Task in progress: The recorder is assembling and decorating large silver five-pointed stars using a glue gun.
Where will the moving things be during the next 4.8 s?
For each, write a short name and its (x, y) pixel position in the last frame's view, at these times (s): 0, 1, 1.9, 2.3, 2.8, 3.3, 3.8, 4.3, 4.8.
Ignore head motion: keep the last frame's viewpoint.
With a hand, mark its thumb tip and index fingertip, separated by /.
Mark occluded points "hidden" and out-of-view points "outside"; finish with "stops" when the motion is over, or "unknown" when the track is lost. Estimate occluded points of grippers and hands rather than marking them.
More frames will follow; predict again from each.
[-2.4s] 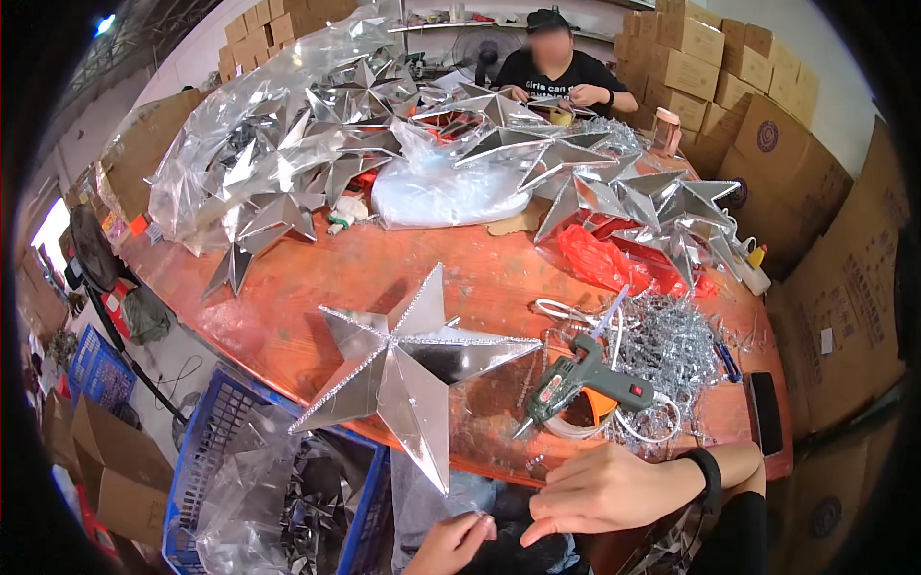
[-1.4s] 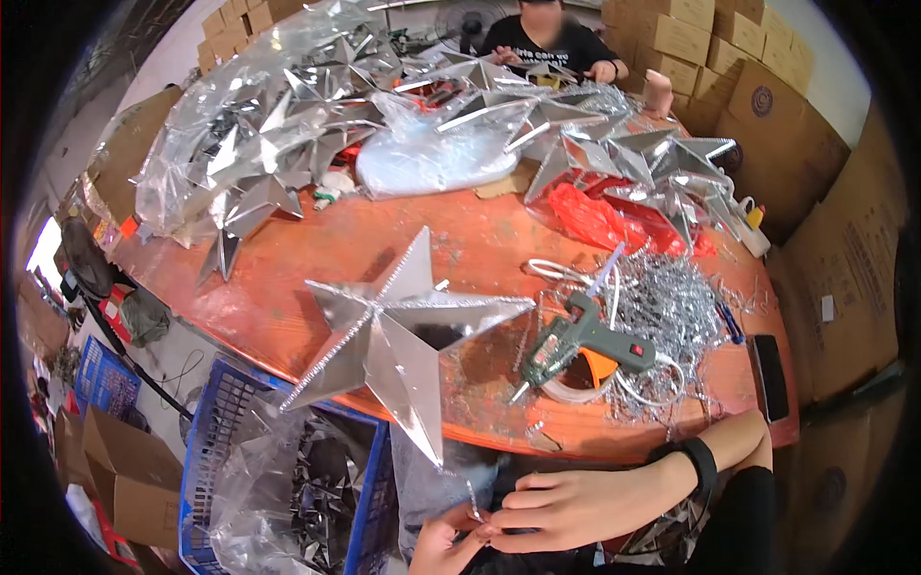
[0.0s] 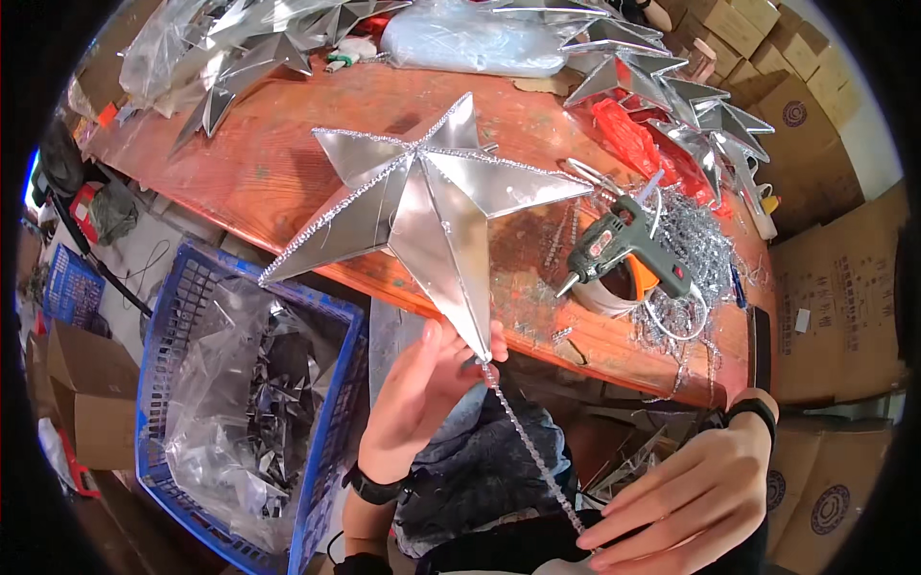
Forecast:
silver beaded trim strip: (532, 451) (557, 263) (452, 241) (449, 248) (452, 251) (452, 246) (458, 245) stops
left hand: (418, 323)/(487, 320) (437, 324)/(481, 340) (411, 346)/(398, 324) (414, 269)/(413, 219) (431, 228)/(410, 209) (425, 220)/(408, 207) (425, 217)/(411, 206) (364, 235)/(353, 213) (239, 417)/(233, 416)
right hand: outside/(629, 570) (640, 116)/(624, 127) (427, 140)/(420, 139) (416, 150)/(412, 140) (419, 154)/(413, 144) (420, 144)/(411, 131) (437, 142)/(421, 142) (440, 127)/(422, 145) (681, 249)/(677, 231)

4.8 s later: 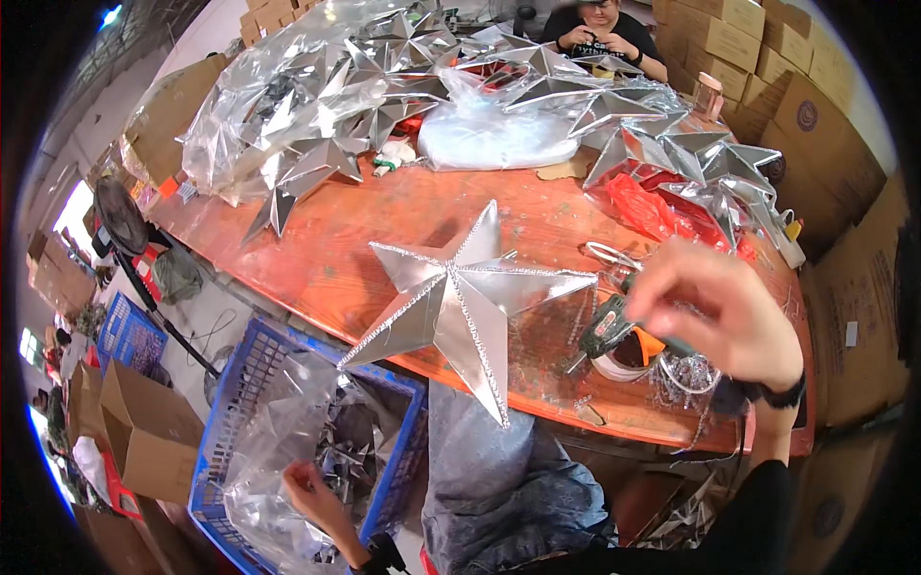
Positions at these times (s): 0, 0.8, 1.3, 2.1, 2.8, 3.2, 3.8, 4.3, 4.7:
left hand: (310, 465)/(305, 464) (408, 435)/(416, 440) (602, 526)/(605, 516) (325, 474)/(332, 481) (362, 455)/(366, 450) (341, 460)/(356, 451) (572, 473)/(556, 441) (562, 461)/(562, 455) (411, 487)/(423, 495)
right hand: (650, 329)/(641, 317) (704, 484)/(672, 502) (702, 560)/outside (543, 295)/(523, 258) (486, 347)/(493, 277) (514, 312)/(514, 310) (632, 388)/(595, 405) (630, 390)/(594, 400) (638, 348)/(621, 396)

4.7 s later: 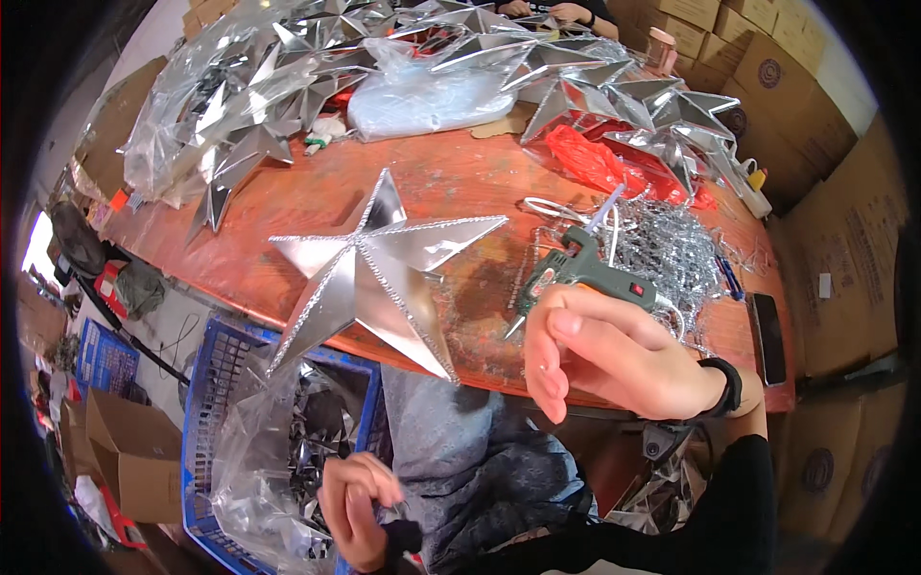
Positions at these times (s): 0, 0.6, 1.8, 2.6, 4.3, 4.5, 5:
silver beaded trim strip: (406, 312) (406, 312) (406, 312) (406, 312) (405, 306) (396, 311) (336, 313)
green hot glue gun with orange trigger: (573, 267) (573, 267) (573, 267) (573, 267) (573, 267) (574, 267) (588, 210)
left hand: (349, 480)/(366, 487) (342, 473)/(342, 463) (326, 446)/(340, 467) (318, 436)/(332, 439) (424, 330)/(408, 315) (411, 343)/(388, 314) (310, 348)/(321, 314)
right hand: (558, 315)/(544, 373) (526, 382)/(524, 421) (522, 404)/(519, 443) (516, 440)/(490, 427) (674, 287)/(667, 265) (657, 291)/(650, 263) (639, 262)/(625, 217)

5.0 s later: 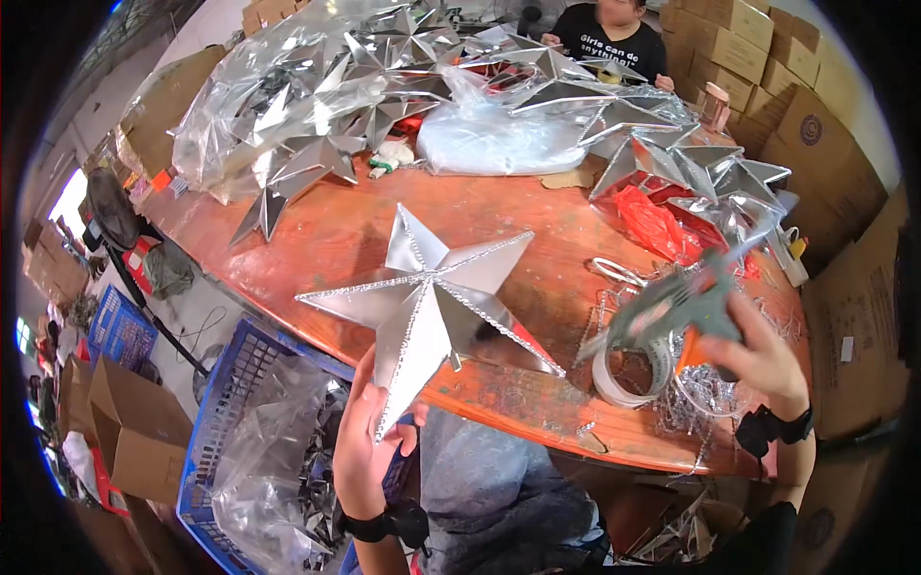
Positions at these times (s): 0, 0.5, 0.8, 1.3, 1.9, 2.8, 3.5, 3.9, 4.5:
green hot glue gun with orange trigger: (682, 302) (555, 245) (544, 249) (539, 250) (537, 250) (535, 250) (539, 250) (543, 248) (612, 251)
left hand: (368, 385)/(378, 349) (349, 338)/(358, 321) (388, 297)/(404, 271) (391, 301)/(413, 275) (393, 304)/(416, 276) (395, 301)/(418, 277) (395, 303)/(418, 278) (393, 302)/(418, 278) (409, 293)/(428, 269)
right hand: (701, 341)/(690, 295) (566, 289)/(563, 283) (552, 292)/(552, 289) (549, 290)/(549, 292) (551, 289)/(552, 291) (550, 287)/(545, 294) (549, 286)/(550, 296) (555, 284)/(553, 294) (629, 292)/(612, 289)

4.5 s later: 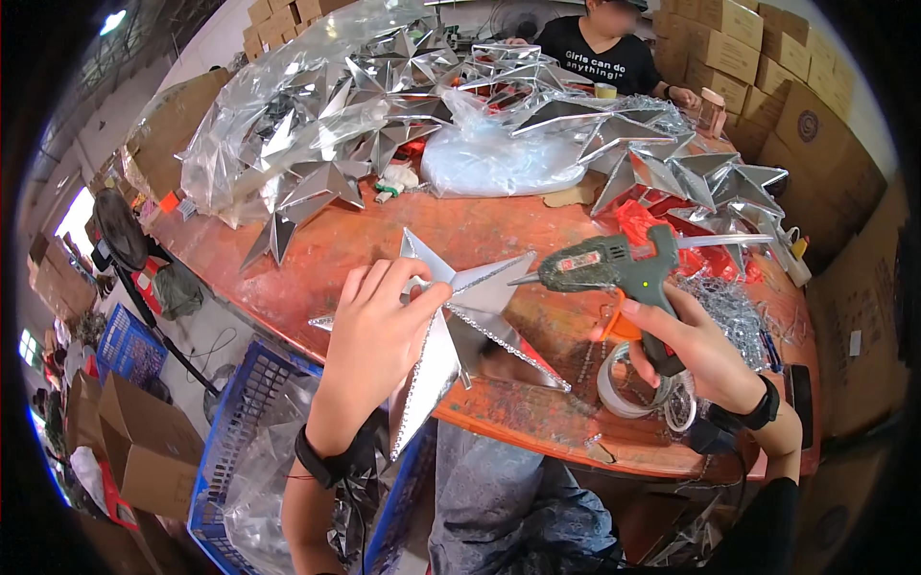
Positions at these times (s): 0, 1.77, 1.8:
large silver five-pointed star: (440, 302) (468, 306) (469, 305)
silver beaded trim strip: (413, 378) (454, 388) (455, 387)
green hot glue gun with orange trigger: (616, 267) (636, 330) (636, 330)
left hand: (425, 313)/(442, 290) (363, 315)/(358, 302) (363, 315)/(358, 301)
right hand: (633, 305)/(618, 303) (510, 393)/(528, 334) (509, 395)/(526, 335)

